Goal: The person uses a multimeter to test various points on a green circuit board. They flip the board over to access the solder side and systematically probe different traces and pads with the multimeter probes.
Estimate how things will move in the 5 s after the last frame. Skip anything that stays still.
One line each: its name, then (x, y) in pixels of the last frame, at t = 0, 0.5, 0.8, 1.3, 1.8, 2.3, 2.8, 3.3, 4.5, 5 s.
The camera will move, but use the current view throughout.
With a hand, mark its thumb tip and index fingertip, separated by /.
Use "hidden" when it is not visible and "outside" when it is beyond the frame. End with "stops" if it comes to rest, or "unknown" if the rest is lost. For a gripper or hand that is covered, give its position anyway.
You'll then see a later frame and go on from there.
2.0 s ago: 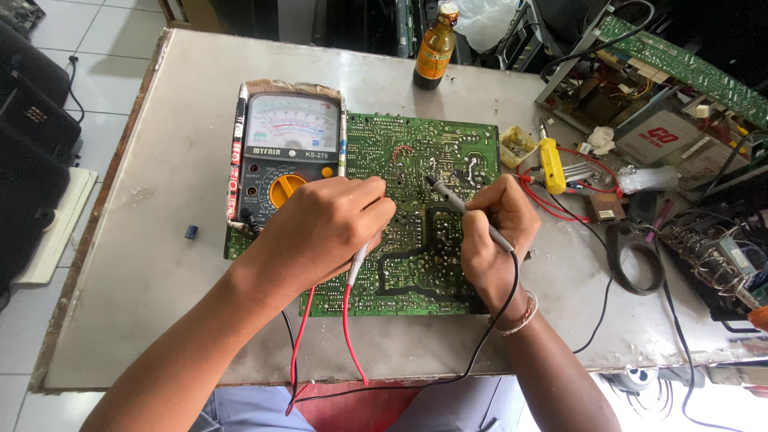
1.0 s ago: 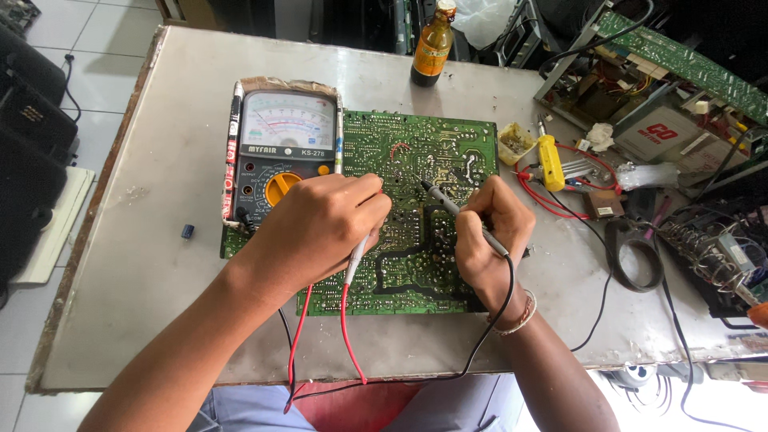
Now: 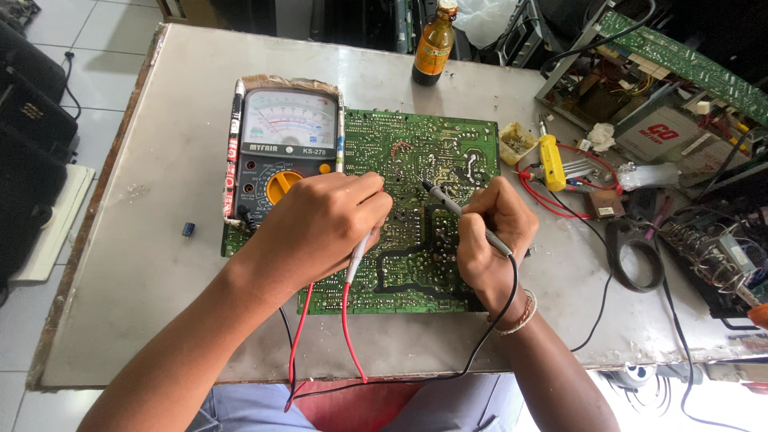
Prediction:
gray multimeter probe with black lead: (467, 217) (468, 219) (468, 219) (467, 220) (467, 222) (467, 221) (466, 221) (467, 221) (469, 223) (494, 210)
right hand: (471, 212)/(471, 216) (471, 214)/(471, 218) (473, 213)/(471, 218) (469, 215)/(469, 220) (469, 216)/(468, 221) (470, 216)/(469, 221) (470, 213)/(469, 218) (470, 214)/(469, 219) (474, 214)/(473, 220) (500, 231)/(508, 230)

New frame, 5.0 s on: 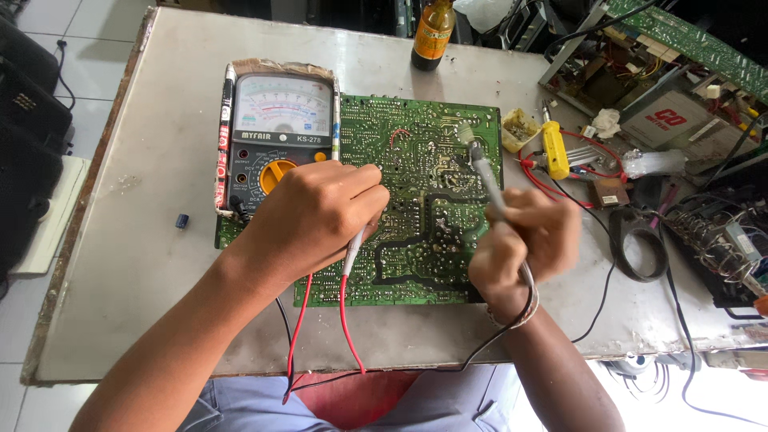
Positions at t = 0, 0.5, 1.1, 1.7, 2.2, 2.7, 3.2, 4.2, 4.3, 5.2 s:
gray multimeter probe with black lead: (497, 200) (480, 170) (443, 189) (447, 202) (471, 212) (469, 213) (473, 213) (472, 222) stops
right hand: (503, 223)/(511, 222) (475, 172)/(477, 174) (426, 187)/(434, 184) (430, 197)/(440, 196) (460, 200)/(468, 210) (458, 206)/(465, 213) (463, 201)/(469, 211) (460, 210)/(468, 221) (461, 211)/(468, 222) (455, 212)/(460, 219)

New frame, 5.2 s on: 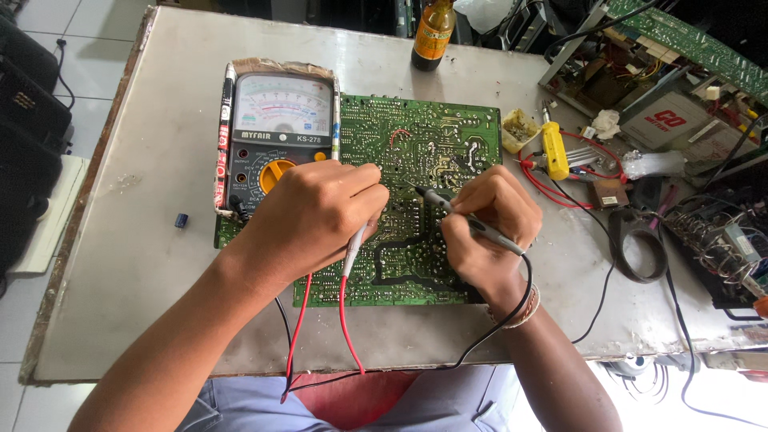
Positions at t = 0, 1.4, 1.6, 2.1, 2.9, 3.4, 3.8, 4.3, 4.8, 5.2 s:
gray multimeter probe with black lead: (469, 220) (475, 204) (476, 205) (476, 213) (449, 210) (467, 182) (492, 173) (498, 185) (477, 198) (473, 197)
right hand: (455, 210)/(460, 218) (465, 194)/(472, 202) (466, 197)/(474, 203) (462, 200)/(472, 209) (436, 203)/(445, 207) (456, 172)/(458, 177) (471, 160)/(460, 167) (471, 163)/(479, 145) (454, 184)/(445, 179) (455, 185)/(443, 179)

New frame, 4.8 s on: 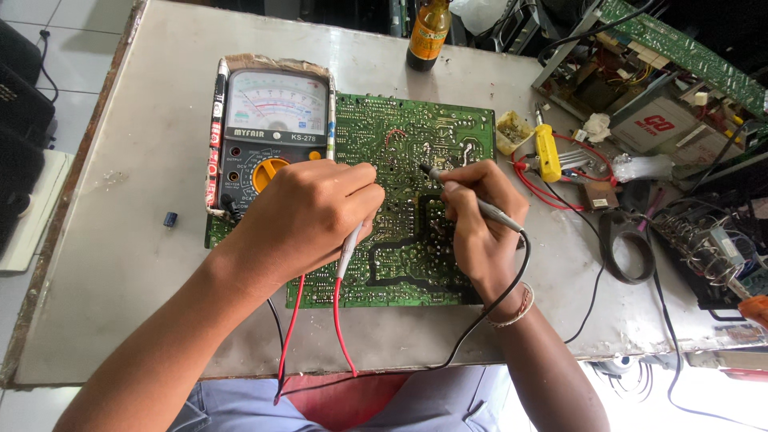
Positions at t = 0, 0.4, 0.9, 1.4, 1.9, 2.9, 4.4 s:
gray multimeter probe with black lead: (472, 199) (468, 198) (469, 199) (467, 201) (467, 201) (463, 197) (440, 200)
right hand: (449, 186)/(440, 180) (450, 186)/(438, 180) (449, 186)/(437, 180) (447, 186)/(434, 180) (449, 187)/(434, 181) (446, 180)/(441, 169) (426, 189)/(427, 187)

